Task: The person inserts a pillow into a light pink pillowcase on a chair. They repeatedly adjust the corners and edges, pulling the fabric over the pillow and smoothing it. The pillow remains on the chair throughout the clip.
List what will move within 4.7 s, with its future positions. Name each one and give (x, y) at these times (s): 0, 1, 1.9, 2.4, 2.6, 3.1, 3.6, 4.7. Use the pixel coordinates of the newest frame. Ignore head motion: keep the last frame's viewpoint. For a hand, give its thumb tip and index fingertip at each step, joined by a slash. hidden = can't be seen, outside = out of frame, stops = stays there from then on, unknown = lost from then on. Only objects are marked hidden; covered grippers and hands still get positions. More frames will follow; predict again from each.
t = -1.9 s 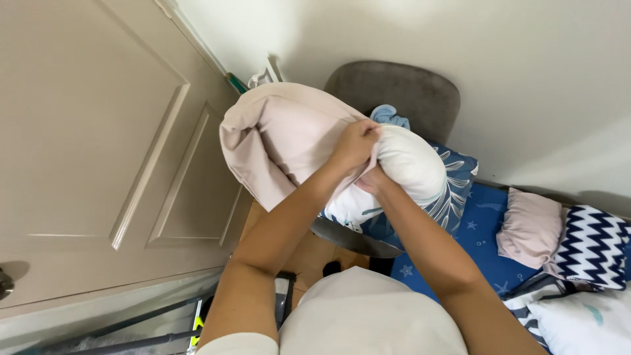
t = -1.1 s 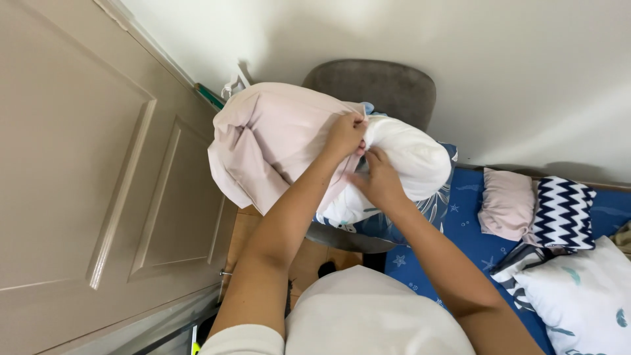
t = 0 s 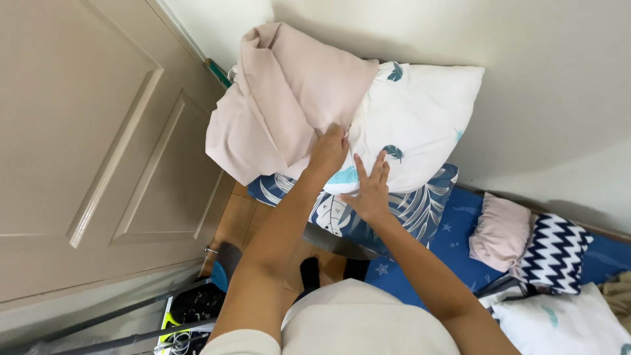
light pink pillowcase: (291, 101) (260, 98) (269, 114) (267, 126) (262, 126) (240, 142) (248, 139) (287, 115)
white pillow with teal feather print: (406, 123) (388, 134) (388, 134) (384, 150) (376, 159) (358, 174) (396, 164) (407, 143)
left hand: (346, 138)/(340, 137) (332, 105)/(336, 105) (338, 127)/(341, 130) (343, 142)/(341, 139) (342, 138)/(337, 129) (302, 113)/(295, 106) (328, 101)/(332, 99) (372, 124)/(371, 117)
right hand: (338, 202)/(354, 155) (327, 133)/(334, 115) (350, 113)/(342, 114) (361, 88)/(371, 78) (352, 105)/(366, 97) (345, 130)/(342, 119) (381, 129)/(381, 113) (362, 129)/(359, 116)

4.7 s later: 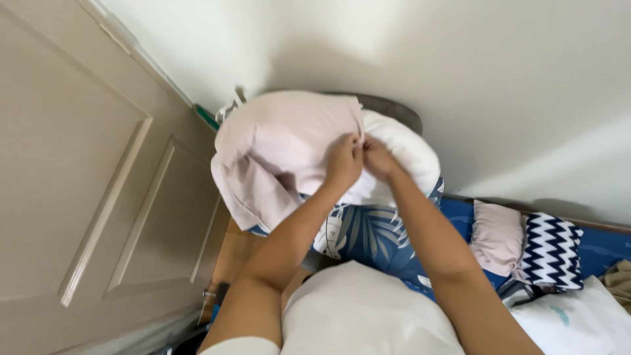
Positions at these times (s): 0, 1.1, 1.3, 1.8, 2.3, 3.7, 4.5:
light pink pillowcase: (284, 146) (288, 142) (292, 131) (294, 130) (293, 132) (312, 150) (307, 122)
white pillow with teal feather print: (396, 160) (405, 174) (403, 177) (409, 163) (422, 164) (421, 189) (385, 211)
left hand: (363, 144)/(361, 139) (363, 165)/(360, 151) (356, 161)/(355, 143) (361, 148)/(361, 132) (388, 139)/(395, 135) (370, 195)/(372, 189) (341, 181)/(342, 164)
right hand: (353, 152)/(348, 141) (374, 118)/(367, 120) (381, 119)/(374, 118) (361, 179)/(382, 141) (383, 142)/(395, 111) (370, 208)/(372, 189) (380, 150)/(375, 145)

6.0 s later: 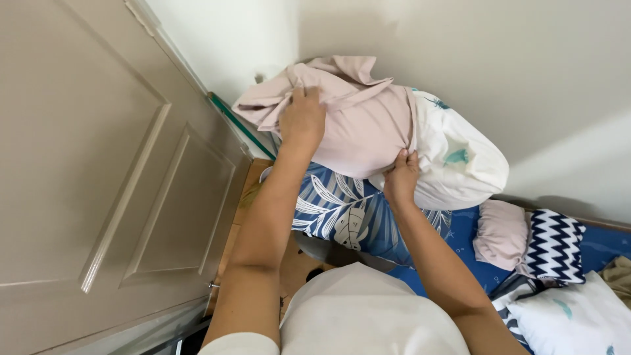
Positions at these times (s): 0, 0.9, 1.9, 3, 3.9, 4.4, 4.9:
light pink pillowcase: (340, 116) (330, 115) (340, 134) (305, 150) (303, 159) (290, 158) (311, 146)
white pillow with teal feather print: (449, 153) (449, 153) (468, 147) (430, 149) (428, 153) (423, 161) (439, 150)
left hand: (326, 106)/(318, 89) (266, 63)/(254, 51) (339, 98)/(339, 99) (328, 115)/(320, 114) (337, 135)/(338, 131) (359, 125)/(361, 123) (332, 136)/(323, 119)
right hand: (406, 149)/(399, 146) (412, 150)/(405, 147) (409, 126)/(410, 125) (349, 142)/(351, 125) (359, 137)/(354, 128) (339, 157)/(335, 150) (364, 133)/(363, 128)

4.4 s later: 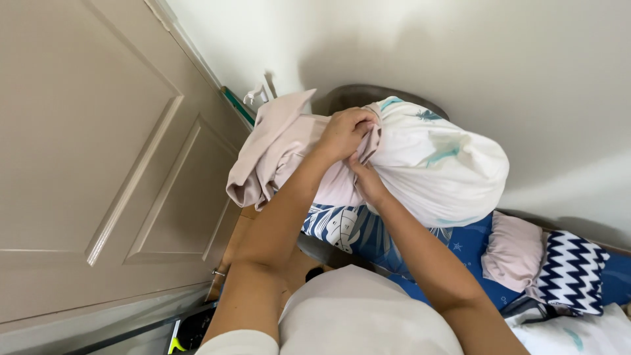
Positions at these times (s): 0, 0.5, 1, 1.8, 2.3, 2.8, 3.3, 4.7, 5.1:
light pink pillowcase: (301, 153) (322, 142) (331, 140) (340, 145) (315, 129) (302, 127) (311, 123) (344, 110) (346, 100)
white pillow with teal feather print: (434, 163) (450, 152) (454, 148) (464, 150) (437, 153) (423, 160) (419, 164) (441, 159) (442, 154)
left hand: (371, 123)/(373, 121) (343, 133)/(335, 115) (338, 133)/(332, 123) (363, 83)/(356, 89) (388, 106)/(380, 102) (380, 91)/(370, 93) (390, 90)/(391, 91) (409, 130)/(410, 124) (393, 125)/(391, 122)
right hand: (349, 155)/(346, 148) (375, 132)/(375, 127) (391, 149)/(391, 159) (446, 142)/(434, 144) (395, 154)/(397, 139) (411, 111)/(424, 84) (400, 130)/(397, 114) (404, 157)/(423, 130) (416, 142)/(417, 130)

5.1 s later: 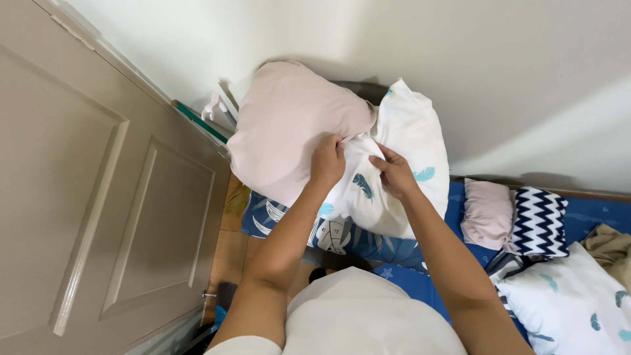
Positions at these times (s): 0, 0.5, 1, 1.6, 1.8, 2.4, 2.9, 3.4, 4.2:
light pink pillowcase: (291, 126) (289, 126) (284, 134) (294, 130) (298, 128) (302, 124) (293, 126) (279, 130) (267, 149)
white pillow with teal feather print: (396, 166) (402, 174) (395, 177) (401, 170) (399, 169) (401, 158) (402, 171) (393, 184) (394, 191)
left hand: (343, 145)/(340, 142) (382, 145)/(385, 146) (356, 148)/(356, 149) (364, 184)/(346, 172) (343, 184)/(338, 177) (342, 172)/(342, 171) (349, 179)/(341, 166) (332, 157)/(332, 153) (347, 124)/(354, 114)
right hand: (369, 158)/(368, 144) (371, 148)/(361, 146) (377, 152)/(371, 149) (382, 135)/(376, 142) (383, 137)/(380, 144) (346, 214)/(363, 183) (371, 155)/(370, 160) (364, 143)/(355, 144) (356, 176)/(364, 149)

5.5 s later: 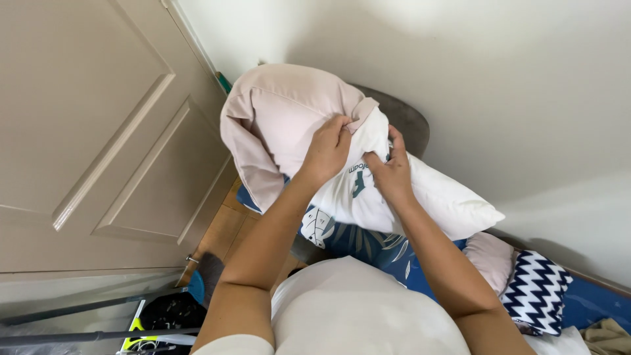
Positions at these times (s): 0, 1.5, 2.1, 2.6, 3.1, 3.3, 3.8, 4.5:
light pink pillowcase: (284, 123) (299, 125) (327, 122) (330, 123) (329, 122) (313, 140) (316, 154) (309, 154)
white pillow with teal feather print: (392, 185) (409, 179) (428, 194) (436, 188) (428, 195) (408, 214) (402, 214) (397, 216)
left hand: (346, 128)/(349, 123) (343, 171)/(340, 156) (348, 190)/(356, 169) (364, 183)/(370, 168) (368, 168)/(366, 167) (383, 167)/(384, 165) (379, 191)/(387, 180) (368, 198)/(368, 194)
right hand: (366, 154)/(383, 125) (381, 142)/(383, 141) (419, 143)/(420, 141) (350, 220)/(369, 190) (394, 173)/(411, 158) (386, 177)/(387, 164) (372, 181)/(368, 173) (375, 158)/(373, 159)

